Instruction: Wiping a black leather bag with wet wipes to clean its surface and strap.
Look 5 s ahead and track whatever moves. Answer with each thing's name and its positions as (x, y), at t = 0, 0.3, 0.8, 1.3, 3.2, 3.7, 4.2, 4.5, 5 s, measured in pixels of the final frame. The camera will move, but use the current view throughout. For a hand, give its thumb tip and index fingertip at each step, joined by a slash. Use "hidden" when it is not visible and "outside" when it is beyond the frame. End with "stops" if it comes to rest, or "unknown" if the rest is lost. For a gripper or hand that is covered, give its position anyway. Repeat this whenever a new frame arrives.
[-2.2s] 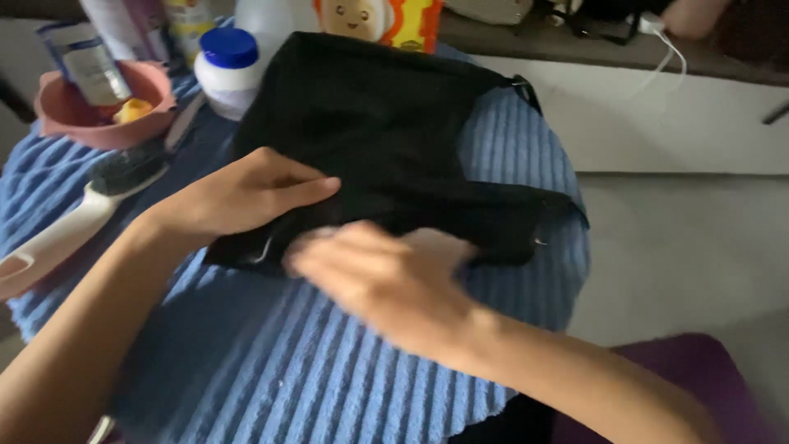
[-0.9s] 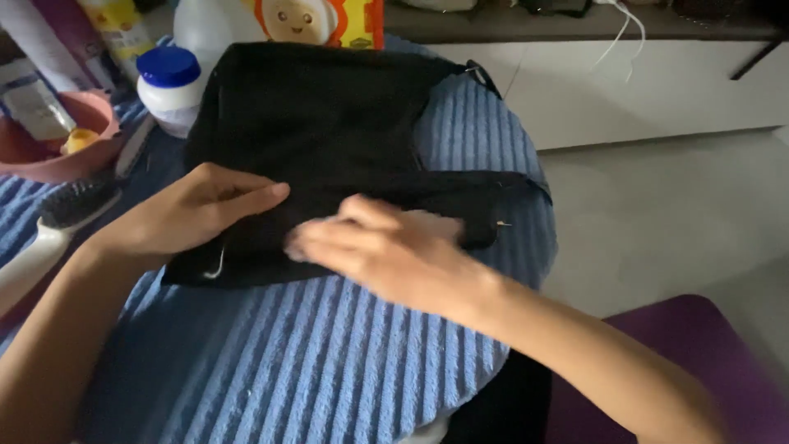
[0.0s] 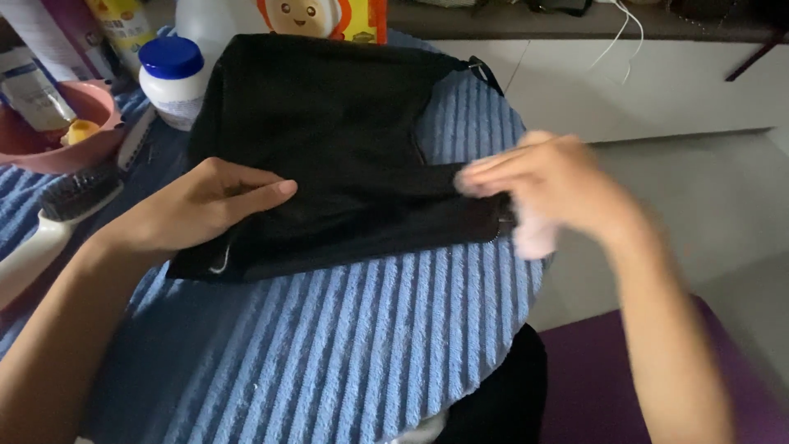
black leather shoulder bag: (327, 160) (325, 158) (323, 157) (285, 163) hidden hidden outside (362, 146) (370, 254)
pale pink wiping cloth: (524, 220) (518, 179) (547, 220) (513, 221) hidden hidden (754, 65) (727, 156) (728, 250)
left hand: (276, 189)/(305, 200) (271, 190)/(303, 202) (276, 191)/(295, 215) (301, 266)/(304, 224) unknown
right hand: (498, 187)/(471, 183) (504, 156)/(489, 172) (523, 184)/(498, 173) (495, 173)/(475, 164) unknown

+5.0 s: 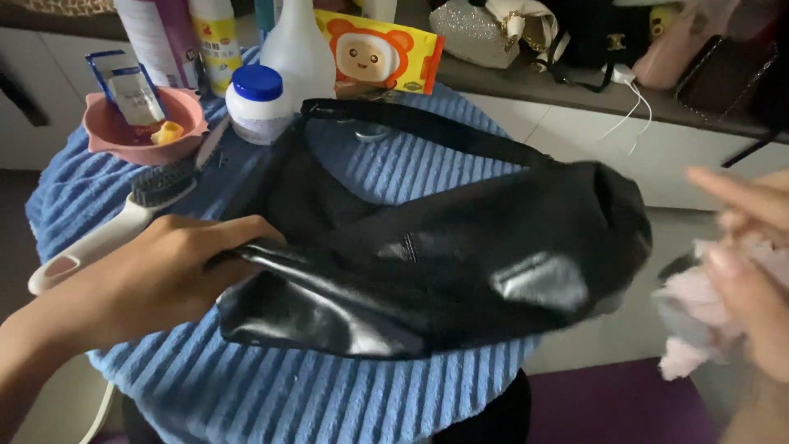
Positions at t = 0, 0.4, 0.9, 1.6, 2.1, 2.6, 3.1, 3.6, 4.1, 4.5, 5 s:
black leather shoulder bag: (413, 271) (394, 309) (399, 327) (404, 252) (405, 255) (398, 261) (410, 267) (408, 259) (406, 262) stops
pale pink wiping cloth: (703, 308) (574, 415) outside (583, 267) (559, 266) (540, 219) (387, 290) (309, 289) (325, 293) (324, 281) (325, 252)
left hand: (252, 272)/(291, 262) (220, 325)/(277, 289) (254, 386)/(286, 325) (317, 162)/(332, 123) (386, 340)/(397, 275) (349, 282)/(360, 226) (301, 344)/(266, 211) (305, 357)/(238, 219) (319, 360)/(241, 222) (321, 362)/(241, 224) (317, 357)/(244, 225)
right hand: (685, 279)/(664, 184) (510, 433)/(493, 311) (503, 437)/(499, 392) (526, 199)/(530, 179) (502, 211)/(500, 196) (524, 146)/(535, 116) (353, 283)/(335, 277) (264, 320)/(245, 311) (289, 314)/(249, 314) (287, 314)/(249, 315) (290, 270)/(257, 255)

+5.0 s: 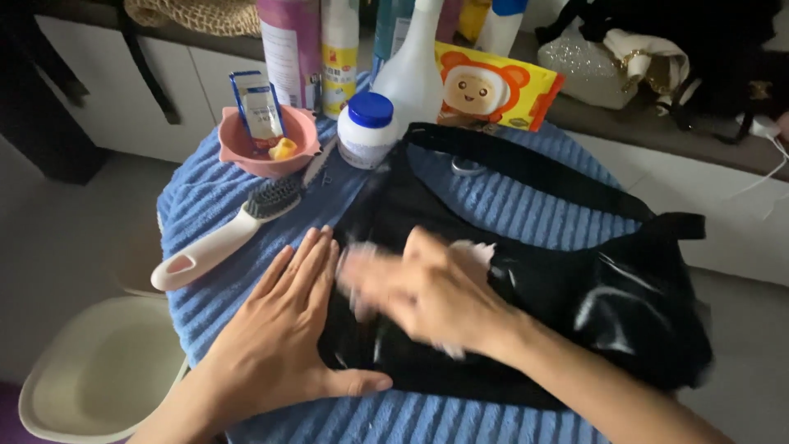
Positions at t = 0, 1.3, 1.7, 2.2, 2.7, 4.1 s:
pale pink wiping cloth: (413, 284) (451, 337) (465, 313) (499, 338) (525, 284) (485, 361)
left hand: (384, 390)/(339, 242) (378, 388)/(340, 238) (376, 386)/(347, 240) (375, 383)/(351, 239) (372, 378)/(351, 243) (373, 371)/(343, 237)
right hand: (376, 296)/(347, 275) (442, 357)/(407, 360) (472, 322)/(422, 308) (500, 358)/(457, 345) (527, 315)/(488, 301) outside/(437, 339)

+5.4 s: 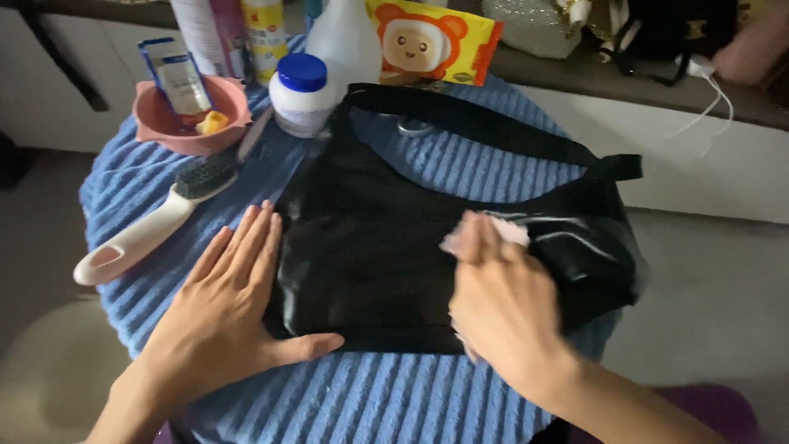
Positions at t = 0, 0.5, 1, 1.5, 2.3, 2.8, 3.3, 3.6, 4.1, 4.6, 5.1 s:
black leather shoulder bag: (438, 271) (451, 268) (450, 270) (448, 266) (448, 268) (449, 266) (456, 271) (452, 270) (454, 264) (453, 265) (441, 265)
pale pink wiping cloth: (483, 253) (590, 246) (562, 271) (723, 237) (593, 301) (599, 310) (558, 262) (611, 343) (549, 263) (537, 267) (558, 244)
left hand: (335, 350)/(280, 215) (384, 353)/(385, 221) (472, 300)/(468, 218) (475, 298)/(492, 227) (503, 336)/(508, 229) (504, 336)/(503, 226) (499, 335)/(494, 225) stops
right hand: (466, 276)/(472, 215) (626, 259)/(591, 228) (543, 290)/(547, 259) (702, 248)/(677, 257) (615, 336)/(588, 304) (628, 349)/(593, 309) (579, 286)/(558, 245) (612, 312)/(596, 272) (577, 289)/(527, 235) (555, 318)/(515, 273) (614, 262)/(553, 232)

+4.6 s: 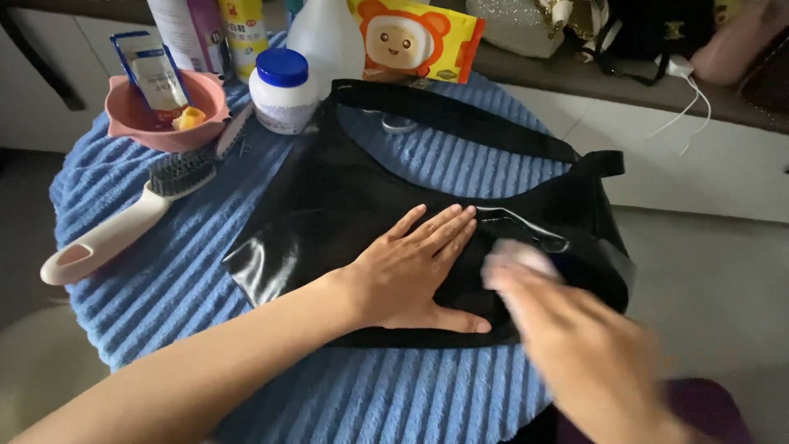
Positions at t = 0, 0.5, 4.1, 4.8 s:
black leather shoulder bag: (438, 265) (426, 266) (514, 170) (524, 172)
pale pink wiping cloth: (520, 265) (542, 242) (766, 391) (719, 339)
left hand: (484, 335)/(476, 224) (486, 338)/(479, 226) (324, 309)/(348, 276) (287, 220)/(324, 215)
right hand: (540, 316)/(499, 272) (596, 259)/(536, 230) (716, 365)/(711, 344) (683, 279)/(700, 282)

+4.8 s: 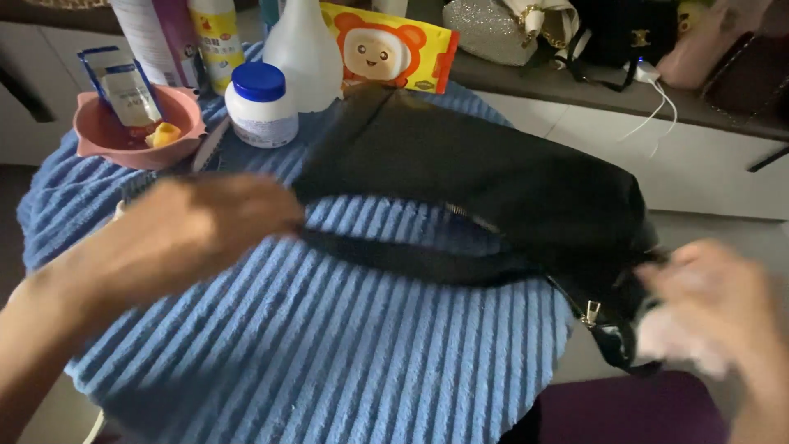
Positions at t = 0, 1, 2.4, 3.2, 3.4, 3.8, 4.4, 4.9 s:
black leather shoulder bag: (493, 179) (438, 182) (460, 190) (463, 185) (465, 183) (467, 185) (462, 184) (469, 187)
pale pink wiping cloth: (678, 333) (261, 225) (298, 207) (325, 204) (328, 209) (337, 206) (367, 250) (324, 202)
left hand: (256, 234)/(294, 229) (330, 325)/(300, 343) (296, 191)/(305, 189) (284, 197)/(302, 196) (282, 198)/(299, 195) (296, 192)/(299, 189) (305, 193)/(301, 194) (295, 193)/(310, 185)
right hand: (645, 277)/(660, 279) (267, 236)/(273, 210) (292, 201)/(311, 191) (319, 195)/(307, 189) (321, 205)/(302, 191) (325, 206)/(315, 190) (348, 243)/(368, 253) (315, 226)/(320, 160)

